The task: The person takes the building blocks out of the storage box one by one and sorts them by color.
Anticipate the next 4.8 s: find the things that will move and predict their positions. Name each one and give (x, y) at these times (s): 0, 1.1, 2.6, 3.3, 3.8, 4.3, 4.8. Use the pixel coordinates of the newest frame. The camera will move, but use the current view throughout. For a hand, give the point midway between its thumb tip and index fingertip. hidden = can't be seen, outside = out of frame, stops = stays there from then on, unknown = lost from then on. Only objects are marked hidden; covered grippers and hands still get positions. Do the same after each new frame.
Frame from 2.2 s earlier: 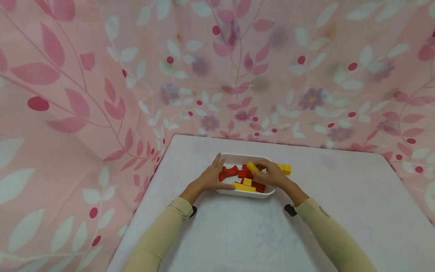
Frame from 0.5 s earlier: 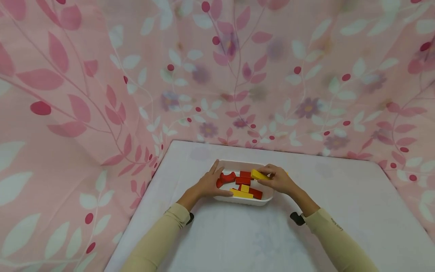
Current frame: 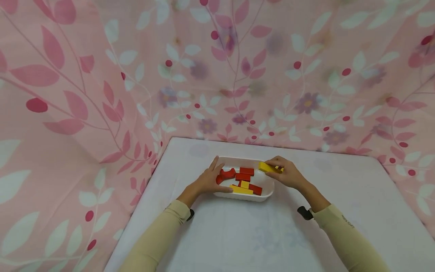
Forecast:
long yellow block: (268, 168) (301, 170) (297, 174) stops
right hand: (264, 170) (299, 171) (292, 175) (291, 175) (290, 173) (295, 166) (284, 160)

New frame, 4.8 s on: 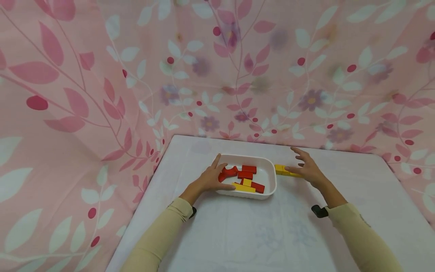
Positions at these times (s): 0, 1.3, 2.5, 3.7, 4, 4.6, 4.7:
right hand: (287, 158) (249, 182) (240, 188) stops

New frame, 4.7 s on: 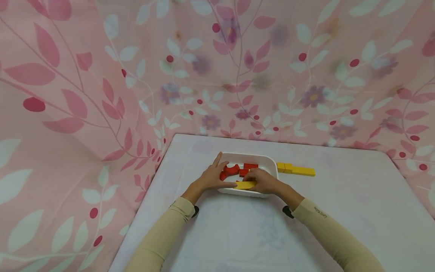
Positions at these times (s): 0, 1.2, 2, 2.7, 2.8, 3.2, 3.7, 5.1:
long yellow block: (246, 185) (247, 179) (250, 173) (274, 167) (279, 166) (300, 163) (314, 167) (327, 175)
right hand: (243, 189) (245, 182) (250, 175) (274, 169) (279, 167) (302, 165) (317, 170) (330, 178)

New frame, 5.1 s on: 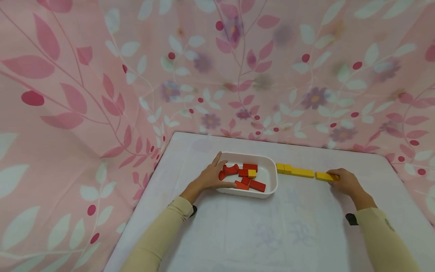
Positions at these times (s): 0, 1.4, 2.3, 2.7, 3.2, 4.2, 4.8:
right hand: (329, 180) (325, 177) (315, 166) (284, 161) (261, 164) (245, 170) (245, 171)

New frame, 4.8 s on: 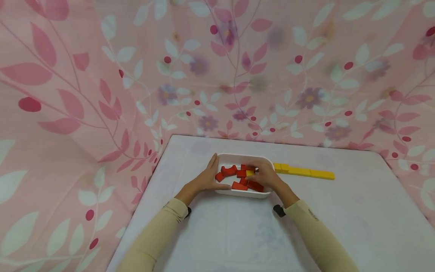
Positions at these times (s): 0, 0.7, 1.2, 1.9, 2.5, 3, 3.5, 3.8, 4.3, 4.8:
small yellow cube: (249, 173) (250, 174) (250, 175) (250, 173) (252, 169) (263, 158) (283, 161) (281, 168) (279, 174) (279, 179)
right hand: (243, 171) (245, 176) (245, 177) (245, 174) (246, 170) (260, 160) (281, 162) (278, 168) (276, 175) (274, 180)

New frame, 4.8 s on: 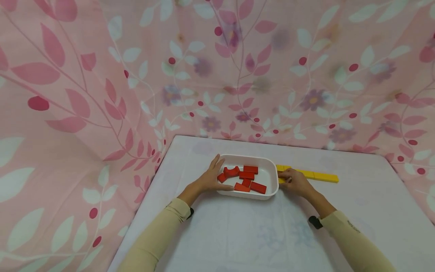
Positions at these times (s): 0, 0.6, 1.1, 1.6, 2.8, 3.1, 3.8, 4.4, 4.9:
right hand: (276, 182) (276, 183) (277, 183) (277, 183) (272, 172) (254, 175) (226, 172) (222, 172) (223, 179)

